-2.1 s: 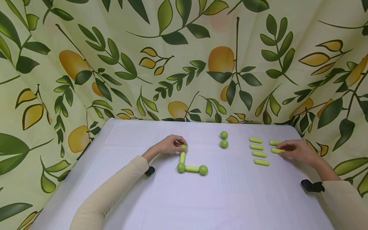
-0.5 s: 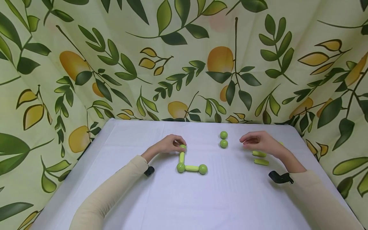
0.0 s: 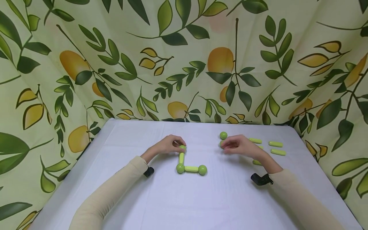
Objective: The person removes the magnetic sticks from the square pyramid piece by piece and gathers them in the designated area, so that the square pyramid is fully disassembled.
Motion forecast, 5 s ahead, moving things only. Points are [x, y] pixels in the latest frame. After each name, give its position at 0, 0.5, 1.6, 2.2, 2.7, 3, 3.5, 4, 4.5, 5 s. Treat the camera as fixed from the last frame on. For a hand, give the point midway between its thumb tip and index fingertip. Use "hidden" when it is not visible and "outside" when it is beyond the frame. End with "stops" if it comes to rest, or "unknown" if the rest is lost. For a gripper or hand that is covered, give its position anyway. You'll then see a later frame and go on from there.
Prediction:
green magnetic ball: [182, 148] [182, 148] [181, 150] [181, 150] [184, 152] [183, 152] [183, 152] [186, 152] [203, 152] [222, 151]
green magnetic ball: [181, 169] [176, 168] [170, 166] [169, 167] [165, 151] stops
green magnetic ball: [202, 170] [197, 173] [189, 177] [186, 178] [161, 172] stops
lime green magnetic stick: [181, 158] [179, 158] [176, 157] [176, 157] [174, 152] stops
lime green magnetic stick: [191, 169] [186, 170] [179, 172] [177, 172] [162, 163] stops
left hand: [187, 150] [186, 150] [176, 154] [177, 158] [176, 154] stops
right hand: [226, 150] [208, 153] [192, 150] [184, 151] [183, 154] [181, 155] [181, 155] [185, 154] [202, 154] [222, 153]

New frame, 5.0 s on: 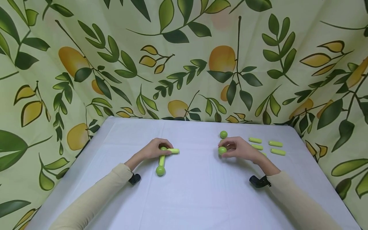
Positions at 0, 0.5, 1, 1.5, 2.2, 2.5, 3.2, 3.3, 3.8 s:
right hand: [222, 153] [228, 155] [227, 155] [226, 156] [226, 156] [226, 155] [227, 150] [225, 147] [207, 143]

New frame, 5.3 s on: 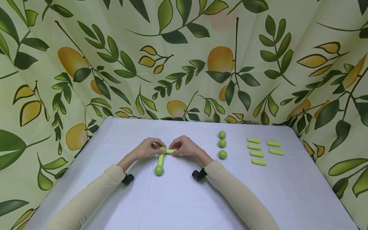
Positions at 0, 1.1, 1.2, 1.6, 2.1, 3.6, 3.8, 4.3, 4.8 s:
lime green magnetic stick: [171, 151] [177, 151] [180, 150] [200, 147] [227, 148] [280, 160] stops
right hand: [172, 153] [178, 153] [182, 152] [201, 148] [229, 149] [285, 162] [283, 162] [283, 152] [250, 147]

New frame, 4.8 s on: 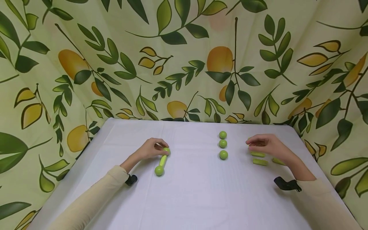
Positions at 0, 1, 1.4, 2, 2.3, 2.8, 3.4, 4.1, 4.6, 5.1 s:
green magnetic ball: [167, 151] [173, 153] [176, 154] [176, 155] [176, 156] [175, 156] [177, 156] [197, 156] [219, 158] [235, 161]
green magnetic ball: [159, 171] [156, 167] [157, 165] [157, 165] [156, 160] stops
left hand: [169, 152] [174, 153] [177, 154] [169, 160] [165, 161] stops
right hand: [251, 147] [216, 145] [203, 147] [191, 150] [183, 152] [172, 160] [174, 160] [197, 160] [220, 160] [236, 163]

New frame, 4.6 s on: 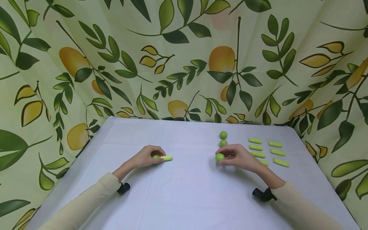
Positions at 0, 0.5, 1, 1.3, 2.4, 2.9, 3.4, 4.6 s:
green magnetic ball: [220, 158] [235, 161] [236, 166] stops
left hand: [166, 160] [166, 160] [166, 160] [166, 160] [166, 161] [161, 160] [157, 161] [157, 160]
right hand: [220, 160] [237, 163] [238, 168] [238, 169] [230, 154] [221, 153] [199, 151] [165, 158]

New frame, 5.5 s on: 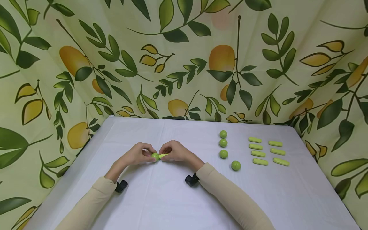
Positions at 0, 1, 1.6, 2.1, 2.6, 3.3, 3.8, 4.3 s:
lime green magnetic stick: [164, 155] [165, 155] [175, 151] [197, 149] [229, 147] [271, 158] [284, 168] [283, 169]
right hand: [161, 159] [162, 159] [174, 156] [194, 152] [226, 150] [270, 160] [283, 170] [281, 172]

